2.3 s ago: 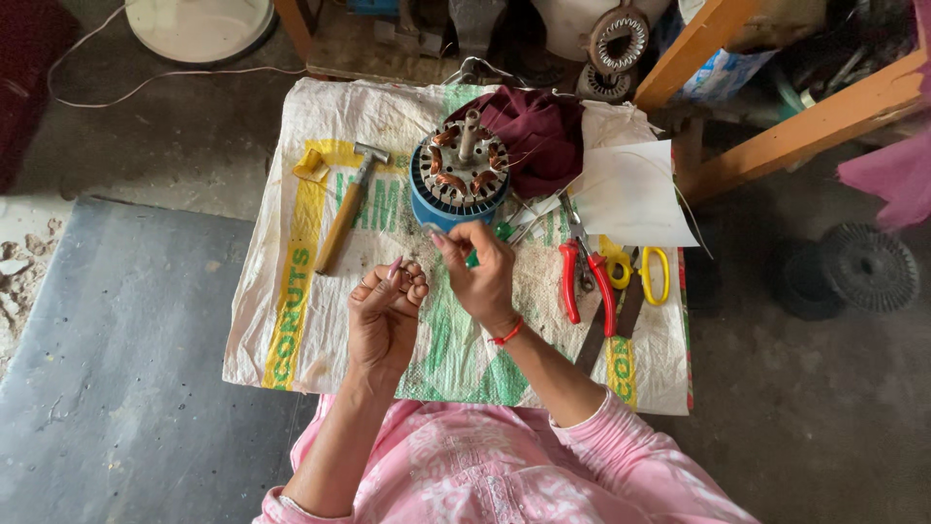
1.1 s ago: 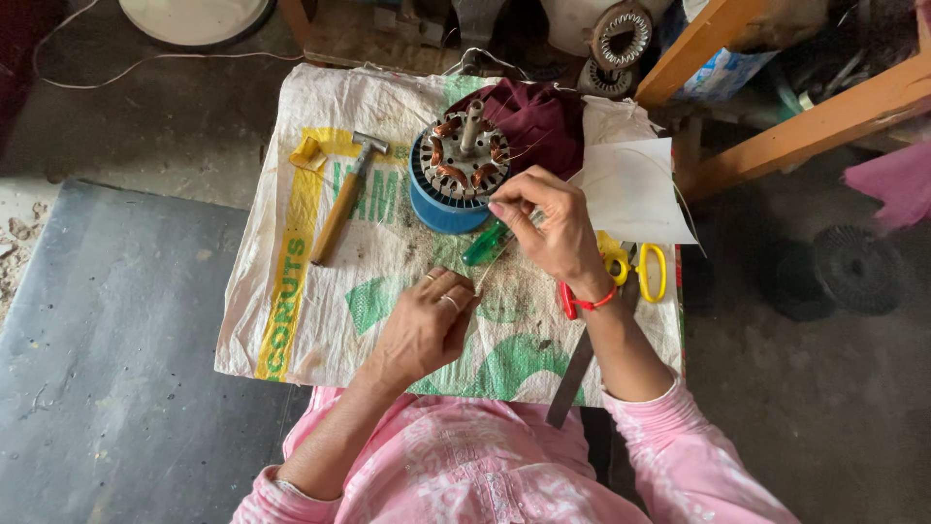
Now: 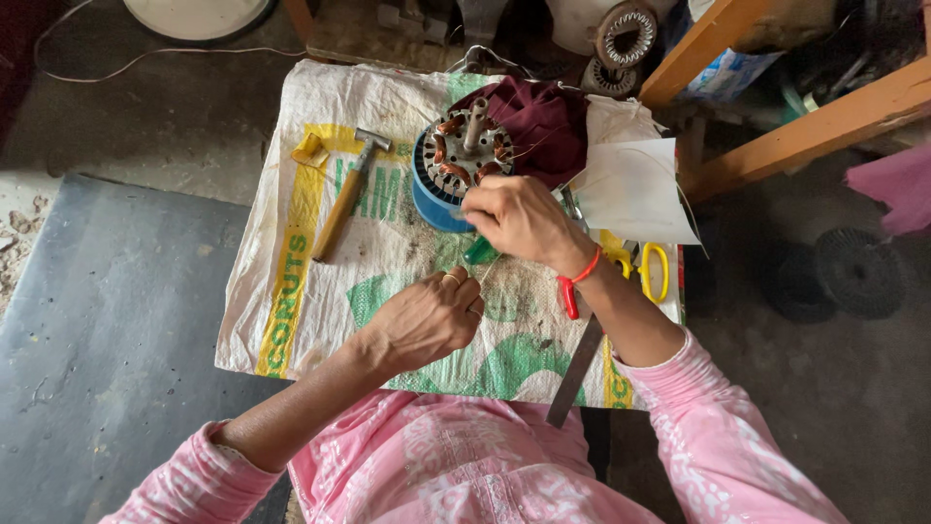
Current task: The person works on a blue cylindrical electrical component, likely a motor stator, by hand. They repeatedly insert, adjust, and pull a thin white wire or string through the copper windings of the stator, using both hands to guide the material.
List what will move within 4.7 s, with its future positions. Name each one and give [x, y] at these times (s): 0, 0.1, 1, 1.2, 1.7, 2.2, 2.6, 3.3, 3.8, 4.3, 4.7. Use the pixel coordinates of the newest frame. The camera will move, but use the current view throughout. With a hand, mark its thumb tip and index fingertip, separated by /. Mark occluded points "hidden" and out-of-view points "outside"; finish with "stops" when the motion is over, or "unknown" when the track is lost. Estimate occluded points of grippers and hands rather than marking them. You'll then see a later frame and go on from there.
small flat metal blade: [460, 213] [459, 216] [455, 252] [451, 218] [450, 254] [454, 255] [475, 202] [444, 207] [428, 242] [476, 208] [449, 244]
thin lead wire: [476, 271] [483, 269] [457, 262] [455, 251] [454, 262] [455, 264] [455, 236] [422, 229] [411, 240] [443, 229] [451, 259]
left hand: [460, 306]/[448, 306] [461, 306]/[450, 306] [457, 281]/[459, 276] [453, 278]/[456, 276] [452, 278]/[454, 274] [450, 280]/[453, 280] [425, 267]/[431, 268] [391, 255]/[398, 253] [386, 254]/[395, 249] [406, 263]/[415, 263] [447, 275]/[451, 273]
right hand: [468, 217]/[468, 211] [472, 199]/[472, 192] [454, 252]/[459, 249] [461, 223]/[466, 231] [457, 250]/[462, 253] [457, 252]/[468, 250] [479, 204]/[490, 209] [446, 212]/[449, 218] [437, 248]/[442, 248] [481, 218]/[480, 224] [453, 242]/[461, 240]

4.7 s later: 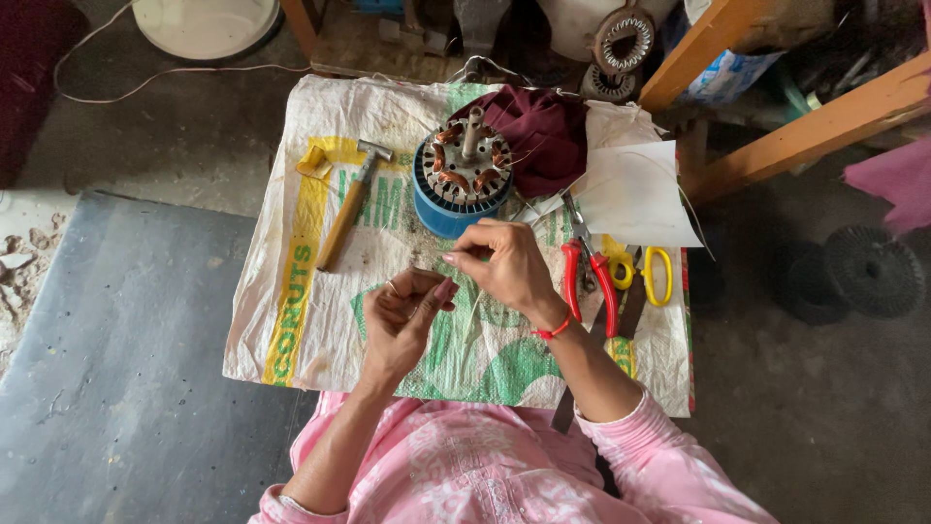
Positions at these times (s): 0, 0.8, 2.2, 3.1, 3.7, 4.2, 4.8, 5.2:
copper-wound motor stator on blue base: [464, 173] [464, 173] [474, 172] [475, 177] stops
small flat metal blade: [447, 256] [473, 218] [529, 207] [538, 204] stops
thin lead wire: [448, 271] [460, 258] hidden hidden hidden hidden [479, 171] [478, 176]
left hand: [444, 287]/[449, 285] [442, 291]/[448, 288] [449, 203]/[424, 174] [446, 210]/[429, 158] [428, 189]/[442, 147] [379, 246]/[386, 235] [485, 191]/[479, 169] [471, 179]/[476, 172]
right hand: [450, 255]/[458, 253] [478, 222]/[485, 225] [525, 214]/[527, 232] [535, 211]/[534, 229] stops

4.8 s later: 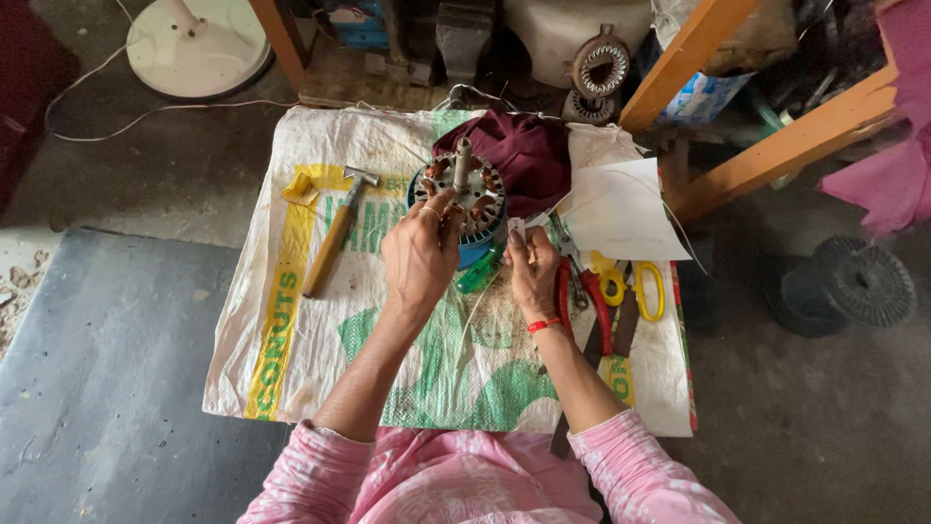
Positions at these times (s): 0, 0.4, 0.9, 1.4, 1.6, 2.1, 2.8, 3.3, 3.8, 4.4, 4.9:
small flat metal blade: [516, 227] [516, 226] [515, 226] [518, 228] [503, 232] [439, 214] [490, 254] [521, 261] [565, 222] [484, 199] [471, 201]
thin lead wire: [452, 195] [453, 199] [443, 207] [445, 241] [422, 229] [427, 236] [479, 233] [503, 247] [522, 227] [475, 232] [472, 239]
left hand: [459, 214]/[452, 193] [445, 203]/[451, 196] [440, 216]/[440, 219] [440, 251]/[445, 262] [418, 241]/[415, 257] [415, 250]/[404, 238] [433, 249]/[429, 258] [375, 240]/[374, 245] [476, 266]/[475, 232] [467, 256]/[473, 246] [461, 273]/[474, 250]
right hand: [514, 233]/[516, 250] [513, 232]/[514, 250] [510, 232]/[510, 249] [516, 235]/[516, 249] [504, 242]/[504, 244] [446, 221]/[452, 227] [493, 263]/[499, 265] [525, 265]/[527, 267] [561, 233]/[557, 240] [489, 203]/[492, 212] [471, 207]/[470, 211]

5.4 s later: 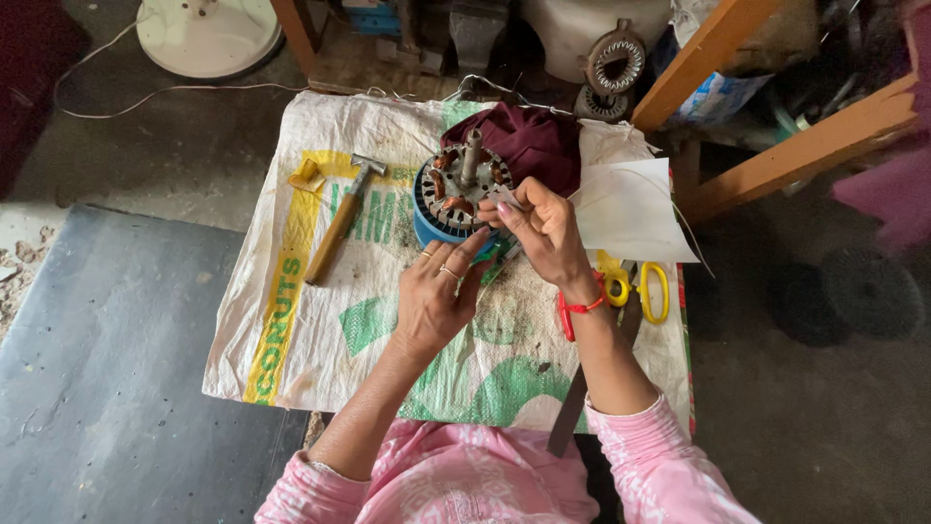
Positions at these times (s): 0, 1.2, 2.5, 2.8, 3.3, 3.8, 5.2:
small flat metal blade: [503, 198] [536, 198] [501, 196] [506, 199] [542, 188] [601, 189] [598, 206]
thin lead wire: [487, 224] [498, 216] [474, 210] [470, 225] [490, 235] [538, 216] [536, 227]
left hand: [483, 262]/[480, 233] [475, 229]/[476, 215] [466, 223]/[469, 214] [457, 237]/[461, 230] [462, 261]/[468, 254] [438, 265]/[431, 207] [461, 257]/[465, 182]
right hand: [504, 205]/[509, 215] [538, 207]/[534, 214] [505, 208]/[496, 203] [509, 204]/[502, 210] [542, 196]/[545, 208] [600, 198]/[599, 206] [593, 216]/[592, 228]

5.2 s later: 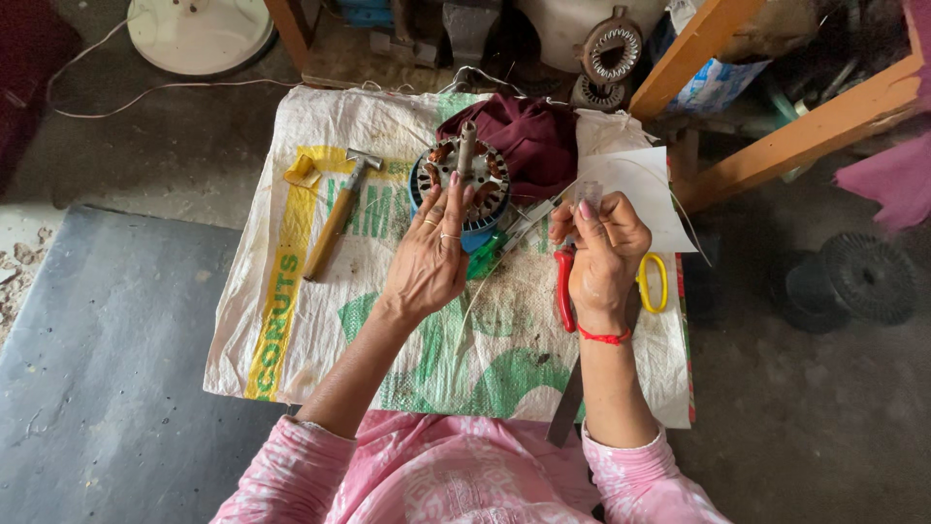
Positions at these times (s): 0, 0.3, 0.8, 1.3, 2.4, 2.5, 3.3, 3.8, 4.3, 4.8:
small flat metal blade: [588, 195] [576, 217] [511, 229] [459, 231] [466, 219] [460, 232] [459, 225] [460, 245] [453, 258] [456, 249]
thin lead wire: [527, 217] [527, 222] [488, 230] [456, 244] [460, 245] [458, 246] [457, 245] [455, 255] stops
left hand: [453, 249]/[454, 173] [435, 254]/[421, 220] [464, 244]/[469, 239] [452, 251]/[455, 255] [451, 261]/[458, 260] [451, 261]/[457, 260] [450, 264]/[456, 264] [446, 268]/[454, 265] [443, 268]/[451, 266] [438, 271]/[446, 263]
right hand: [583, 205]/[582, 217] [572, 223]/[575, 235] [512, 232]/[518, 235] [464, 234]/[465, 229] [464, 218]/[467, 215] [462, 232]/[463, 229] [466, 227]/[467, 225] [462, 245]/[462, 240] [463, 260]/[463, 253] [461, 249]/[463, 243]

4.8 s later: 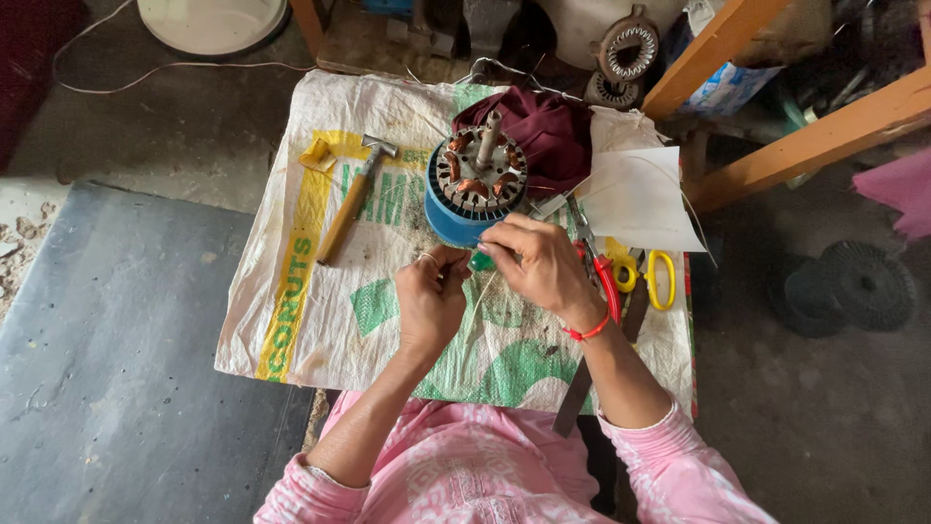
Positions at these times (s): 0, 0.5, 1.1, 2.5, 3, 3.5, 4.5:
left hand: [457, 265]/[466, 256] [459, 289]/[467, 251] [457, 283]/[467, 251] [471, 256]/[474, 259] stops
right hand: [484, 243]/[486, 237] [491, 220]/[497, 216] [486, 228]/[490, 223] [485, 240]/[482, 237] [481, 242]/[480, 239] [484, 242]/[485, 242] [484, 228]/[483, 227]

